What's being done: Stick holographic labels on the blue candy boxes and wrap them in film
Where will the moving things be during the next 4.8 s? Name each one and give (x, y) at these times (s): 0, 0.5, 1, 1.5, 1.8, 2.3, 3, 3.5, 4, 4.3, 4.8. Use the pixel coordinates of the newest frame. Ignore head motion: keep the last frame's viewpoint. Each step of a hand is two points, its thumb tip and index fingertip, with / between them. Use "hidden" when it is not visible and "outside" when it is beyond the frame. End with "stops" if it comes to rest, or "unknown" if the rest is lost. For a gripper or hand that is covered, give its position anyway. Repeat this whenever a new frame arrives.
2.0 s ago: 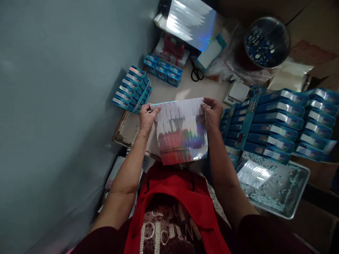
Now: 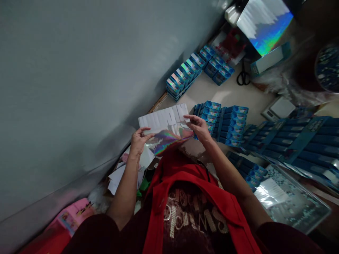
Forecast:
holographic label sheet: (166, 129) (165, 126) (166, 121) (165, 125) (166, 128) (180, 129) (239, 134) (251, 142) (254, 142) (251, 142) (209, 122)
left hand: (155, 134)/(150, 129) (152, 129)/(149, 124) (151, 124)/(150, 121) (152, 119)/(152, 121) (163, 123)/(163, 121) (156, 121)/(154, 121) (231, 108)/(228, 109) (232, 108)/(230, 110) (234, 111)/(228, 112) (230, 111)/(225, 113) (186, 100)/(183, 101)
right hand: (186, 124)/(184, 117) (184, 127)/(184, 117) (186, 120)/(186, 116) (175, 120)/(172, 117) (170, 118)/(169, 122) (199, 119)/(201, 121) (260, 109)/(261, 102) (230, 113)/(224, 108) (229, 118)/(226, 113) (225, 117)/(221, 113) (208, 133)/(207, 138)

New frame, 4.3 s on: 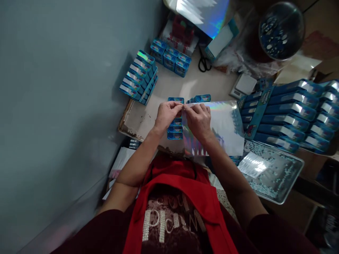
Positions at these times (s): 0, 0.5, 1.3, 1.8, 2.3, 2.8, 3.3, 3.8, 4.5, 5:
holographic label sheet: (214, 129) (171, 121) (137, 124) stops
holographic label strip: hidden hidden (162, 112) (167, 106) (170, 101) stops
holographic label strip: hidden hidden hidden hidden (176, 112) (176, 112) (176, 110) (168, 110) (168, 107) (171, 108)
left hand: (187, 104)/(184, 107) (141, 105)/(139, 106) (149, 110)/(150, 113) (163, 103)/(162, 108) (165, 98)/(164, 102) (171, 99)/(168, 104) (167, 108)/(167, 110) (168, 109)/(164, 113) (167, 105)/(163, 109) (170, 107)/(166, 110)
right hand: (186, 111)/(182, 107) (164, 135)/(166, 140) (163, 111)/(170, 113) (171, 102)/(176, 107) (175, 97)/(177, 102) (177, 100)/(183, 100) (178, 93)/(183, 97) (174, 102)/(183, 102) (176, 106)/(182, 103) (177, 106)/(186, 104)

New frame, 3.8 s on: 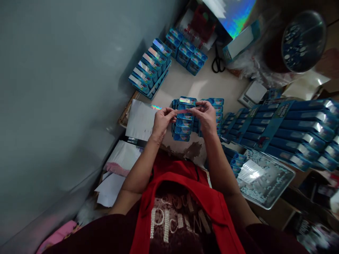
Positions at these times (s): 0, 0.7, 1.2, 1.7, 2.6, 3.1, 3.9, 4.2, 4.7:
holographic label sheet: (144, 121) (144, 121) (144, 121) (143, 124) (142, 130) (145, 130) (146, 123) stops
holographic label strip: hidden hidden hidden hidden hidden hidden (163, 124) (173, 121) (179, 115)
holographic label strip: hidden hidden hidden hidden hidden hidden (173, 137) (182, 133) (186, 125)
right hand: (189, 103)/(196, 103) (188, 106)/(195, 104) (188, 107)/(197, 106) (173, 120)/(174, 119) (138, 117)/(134, 113) (142, 125)/(139, 121) (166, 125)/(171, 128) (176, 121)/(180, 126) (185, 113)/(187, 117)

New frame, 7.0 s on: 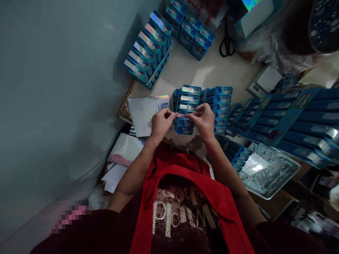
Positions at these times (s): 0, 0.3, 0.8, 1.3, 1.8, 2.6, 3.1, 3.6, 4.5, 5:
holographic label sheet: (146, 115) (146, 115) (146, 115) (146, 115) (150, 116) (144, 127) (146, 126) (144, 115) stops
holographic label strip: hidden hidden hidden hidden hidden hidden hidden (162, 131) (180, 123) (180, 123)
right hand: (187, 113)/(196, 110) (188, 114)/(195, 109) (186, 112)/(197, 109) (187, 114)/(200, 110) (176, 119)/(183, 115) (142, 117)/(136, 108) (144, 123)/(141, 118) (160, 133)/(165, 136) (185, 121)/(186, 126) (185, 121)/(189, 125)

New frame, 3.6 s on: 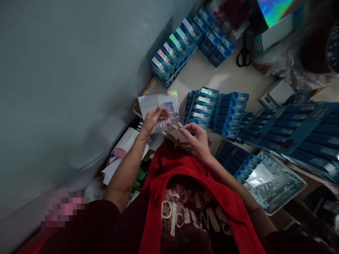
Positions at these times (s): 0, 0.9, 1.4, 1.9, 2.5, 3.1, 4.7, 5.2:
holographic label strip: (207, 91) (207, 91) (207, 91) (207, 91) (207, 91) (207, 91) (207, 91) (207, 78)
holographic label strip: (204, 99) (204, 99) (204, 99) (204, 99) (204, 99) (204, 99) (204, 99) (203, 88)
holographic label strip: (201, 107) (201, 107) (201, 107) (201, 107) (201, 107) (201, 107) (201, 107) (198, 97)
holographic label strip: (198, 115) (198, 115) (198, 115) (198, 115) (198, 115) (198, 115) (198, 115) (194, 106)
holographic label strip: (180, 126) (194, 123) (194, 122) (194, 123) (196, 123) (196, 123) (196, 123) (192, 115)
holographic label strip: hidden (197, 137) hidden hidden (195, 137) (191, 130) (193, 131) (188, 123)
left hand: (161, 105)/(166, 111) (193, 120)/(190, 122) (195, 120)/(190, 121) (192, 117)/(186, 120) (196, 138)/(189, 137) (190, 129)/(185, 130) (182, 116)/(183, 116) (198, 99)/(195, 93)
right hand: (178, 128)/(181, 132) (200, 121)/(199, 126) (199, 121)/(202, 126) (201, 120)/(209, 126) (201, 123)/(205, 128) (197, 128)/(207, 130) (205, 124)/(212, 122) (208, 104)/(205, 95)

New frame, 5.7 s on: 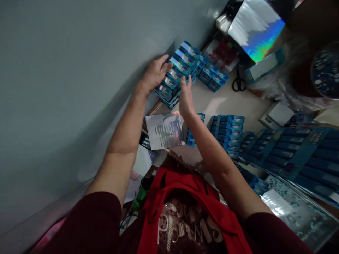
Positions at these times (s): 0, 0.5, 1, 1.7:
holographic label strip: (182, 97) (171, 70) stops
left hand: (174, 64)/(172, 65) (161, 120)/(161, 113) (163, 120)/(163, 122) (158, 117)/(159, 118)
right hand: (182, 82)/(183, 71) (168, 134)/(169, 135) (167, 121)/(164, 116) (173, 132)/(172, 134)

